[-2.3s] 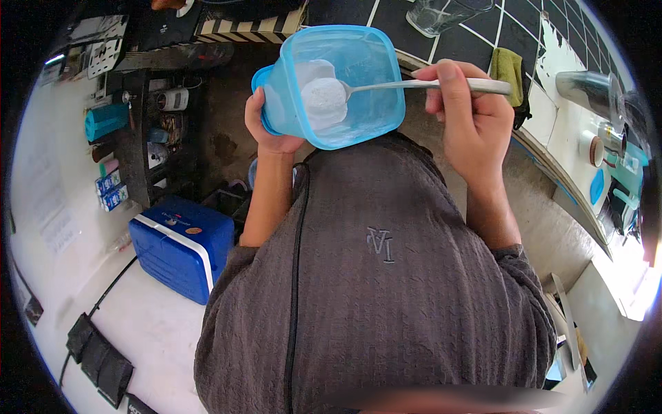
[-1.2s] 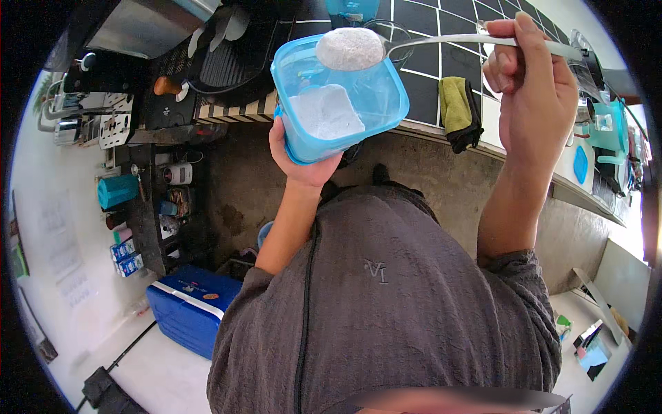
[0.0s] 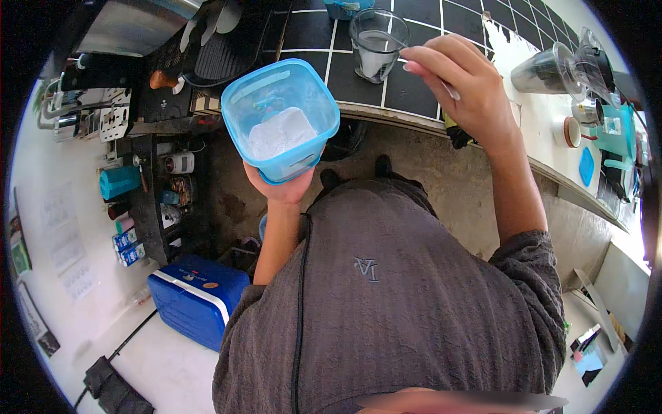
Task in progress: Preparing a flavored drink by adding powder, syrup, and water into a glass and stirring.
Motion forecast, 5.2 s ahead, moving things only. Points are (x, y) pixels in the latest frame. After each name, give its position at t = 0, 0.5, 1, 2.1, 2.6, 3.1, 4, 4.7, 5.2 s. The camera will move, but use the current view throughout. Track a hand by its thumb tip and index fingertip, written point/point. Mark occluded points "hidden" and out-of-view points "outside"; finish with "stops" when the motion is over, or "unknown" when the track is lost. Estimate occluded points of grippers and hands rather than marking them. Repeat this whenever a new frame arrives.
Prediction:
translucent blue container of white powder: (280, 120) (303, 123) (329, 143) (321, 148) (308, 155) (326, 154) (332, 136) (346, 113) (343, 107)
blue square container lid: (281, 178) (271, 158) (260, 137) (255, 143) (261, 146) (267, 149) (270, 146) (289, 130) (292, 134)
long metal spoon: (414, 58) (468, 50) (354, 146) (373, 128) (351, 152) (342, 153) (390, 118) (444, 64) (461, 28)
left hand: (242, 153)/(273, 112) (242, 140)/(273, 105) (249, 138)/(282, 92) (245, 149)/(272, 102) (247, 155)/(282, 118) (263, 126)/(299, 103) (261, 134)/(296, 111) (278, 120)/(313, 88) (278, 120)/(315, 90)
right hand: (417, 66)/(405, 51) (579, 83)/(541, 65) (362, 155)/(362, 146) (392, 108)/(378, 118) (360, 195)/(355, 165) (349, 171)/(347, 155) (424, 96)/(400, 105) (520, 47)/(489, 46) (548, 21)/(517, 27)

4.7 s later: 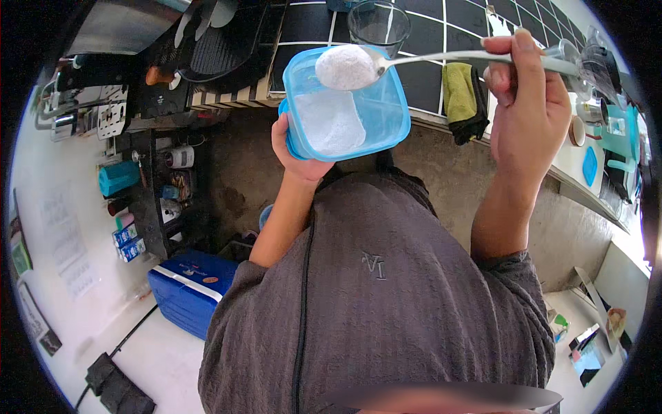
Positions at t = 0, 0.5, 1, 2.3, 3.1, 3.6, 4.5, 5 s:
translucent blue container of white powder: (343, 107) (341, 101) (320, 115) (301, 138) (254, 151) (234, 169) (203, 199) (192, 206)
blue square container lid: (286, 124) (289, 129) hidden hidden hidden hidden (237, 166) (221, 172)
long metal spoon: (445, 56) (462, 19) (437, 19) (347, 148) (292, 144) (260, 148) (209, 158) (201, 171)
clear drinking glass: (378, 26) (378, 26) (378, 26) (378, 26) (427, 26) (422, 32) stops
yellow-green and black cloth: (464, 100) (464, 100) (464, 100) (464, 100) (464, 100) (454, 79) (311, 93) (286, 133)
left hand: (274, 115)/(310, 82) (274, 115)/(311, 83) (266, 128)/(296, 100) (278, 131)/(308, 118) (244, 151)/(275, 122) unknown
right hand: (525, 41)/(493, 39) (554, 15)/(522, 20) (485, 22)/(470, 15) (376, 155)/(370, 110) (413, 16)/outside (444, 87)/(467, 71) (342, 113)/(329, 88) (325, 142)/(313, 118)

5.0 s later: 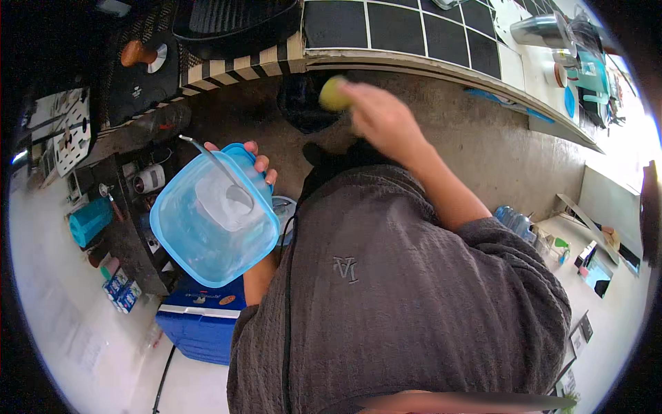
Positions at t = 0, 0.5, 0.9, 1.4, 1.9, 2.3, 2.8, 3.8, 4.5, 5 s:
translucent blue container of white powder: (215, 214) (213, 205) (244, 184) (313, 153) (338, 133) (383, 103) (392, 96) (394, 81) (408, 78) (427, 51)
blue square container lid: (246, 160) (249, 152) (279, 125) (347, 92) (332, 92) (321, 92) (308, 93) (324, 81) (339, 77) (364, 67)
long metal spoon: (217, 166) (220, 155) (252, 132) (285, 90) (348, 77) (463, 60) (498, 82) (509, 69) (508, 68) (541, 47)
clear drinking glass: (447, 3) (447, 3) outside (478, 12) (477, 16) stops
yellow-green and black cloth: (335, 94) (390, 19) (427, 16) stops
left hand: (201, 184)/(208, 141) (202, 176)/(213, 130) (236, 139)/(241, 100) (301, 136)/(304, 74) (316, 96)/(335, 60) (314, 98)/(351, 65) (303, 93)/(332, 60) (313, 82)/(347, 54) (339, 76)/(368, 49) (358, 66)/(380, 32)
right hand: (364, 103)/(353, 78) (384, 26)/(390, 4) outside (458, 17)/outside (454, 27)/outside (505, 62)/(481, 15) (544, 104)/(513, 82) (563, 75)/(538, 69) (558, 68)/(537, 69) (615, 81)/(603, 76)

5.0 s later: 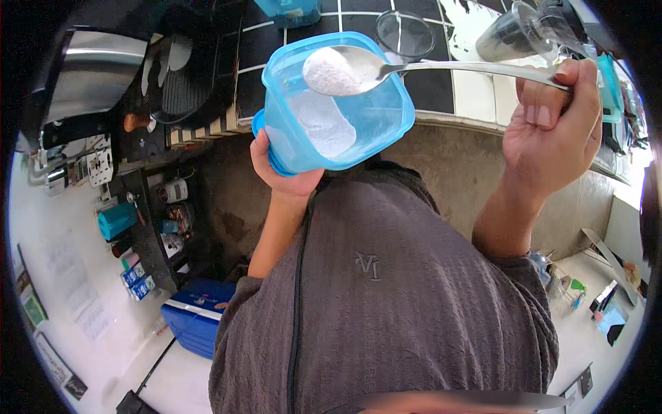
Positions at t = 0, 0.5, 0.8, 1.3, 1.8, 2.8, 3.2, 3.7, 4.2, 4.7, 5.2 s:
translucent blue container of white powder: (333, 106) (322, 95) (273, 114) (268, 119) (292, 122) (259, 160) (247, 163) (268, 154) (262, 156) (262, 147) (293, 149)
blue square container lid: (263, 140) (267, 150) (262, 185) (261, 188) (248, 157) hidden hidden hidden hidden hidden hidden
long metal spoon: (440, 65) (487, 22) (487, 36) (453, 34) (377, 110) (145, 275) (170, 256) (185, 254) (200, 260) (310, 246) (431, 265)
left hand: (252, 142)/(284, 98) (253, 135)/(281, 93) (229, 161)/(252, 116) (221, 167)/(245, 122) (236, 155)/(261, 115) (223, 187)/(238, 151) (219, 188)/(229, 155) (232, 178)/(246, 147) (240, 165)/(266, 136) (251, 147)/(288, 119) (281, 133)/(322, 119)
right hand: (592, 75)/(563, 74) (601, 55)/(580, 51) (572, 55)/(549, 53) (522, 70)/(509, 64) (608, 144)/(544, 143) (272, 264)/(249, 227) (298, 248)/(276, 198) (353, 261)/(319, 207) (356, 263)/(328, 227) (388, 267)/(365, 219) (409, 272)/(393, 230)

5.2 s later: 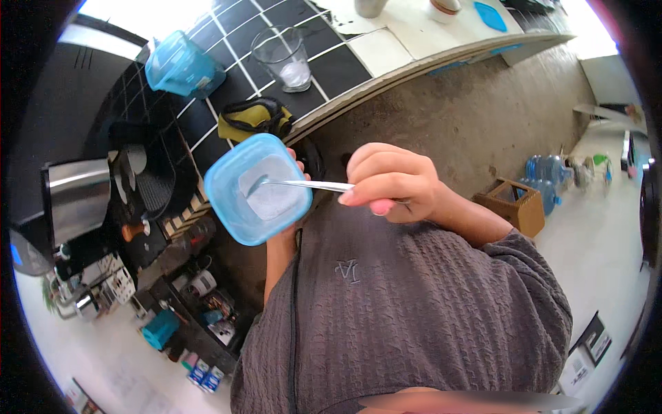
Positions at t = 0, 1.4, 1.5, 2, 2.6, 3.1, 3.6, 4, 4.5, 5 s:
translucent blue container of white powder: (259, 189) (342, 168) (343, 167) (344, 162) (339, 159) (363, 120) (368, 144) (356, 169) (328, 192) (322, 206)
blue square container lid: hidden (379, 131) (378, 130) (379, 126) hidden hidden (353, 163) (346, 186) (324, 191) (317, 207)
long metal spoon: (310, 184) (456, 2) stops
left hand: (243, 182)/(268, 152) (329, 168)/(328, 125) (329, 167)/(328, 124) (327, 162)/(327, 121) (316, 167)/(331, 127) (305, 168)/(316, 132) (384, 196)/(307, 102) (383, 210)/(312, 118) (330, 221)/(244, 180) (287, 234)/(295, 186)
right hand: (375, 224)/(345, 198) (483, 16)/(468, 12) (482, 16)/(468, 13) (481, 15)/(465, 13) (456, 38)/(456, 42) (395, 163)/(341, 68) (365, 191)/(312, 95) (358, 205)/(311, 109) (353, 207)/(318, 159) (352, 222)/(313, 178)

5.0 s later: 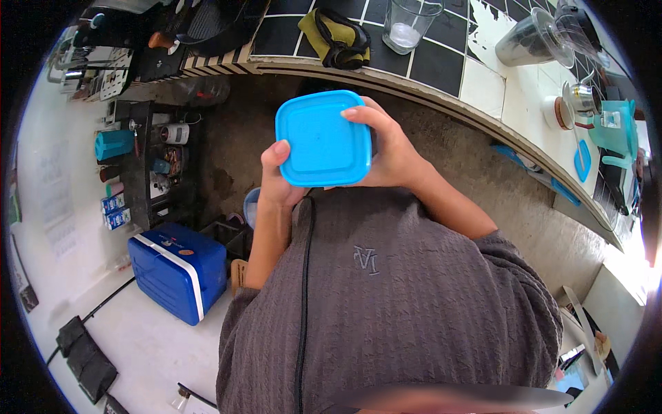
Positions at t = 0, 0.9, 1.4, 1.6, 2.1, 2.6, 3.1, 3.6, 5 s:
translucent blue container of white powder: (327, 143) (467, 45) (434, 18) (413, 30) (413, 30) hidden hidden hidden hidden
blue square container lid: (323, 139) (485, 26) outside outside hidden hidden hidden hidden hidden
clear drinking glass: (410, 23) (344, 22) (258, 247) (255, 279) (244, 306) (253, 308) (298, 311) (337, 318) (360, 325)
left hand: (276, 139)/(319, 114) (390, 38)/(341, 16) (279, 228)/(249, 236) (267, 260)/(250, 272) (245, 292)/(241, 301) (248, 291)/(251, 311) (288, 298)/(299, 317) (326, 307)/(338, 322) (348, 317)/(361, 328)
right hand: (335, 182)/(341, 117) (428, 47)/(510, 34) (414, 19)/(490, 6) (400, 78)/(443, 68) (286, 214)/(299, 208) (243, 230)/(255, 210) (254, 255)/(249, 245) (258, 329)/(244, 329) (256, 325)/(258, 326)

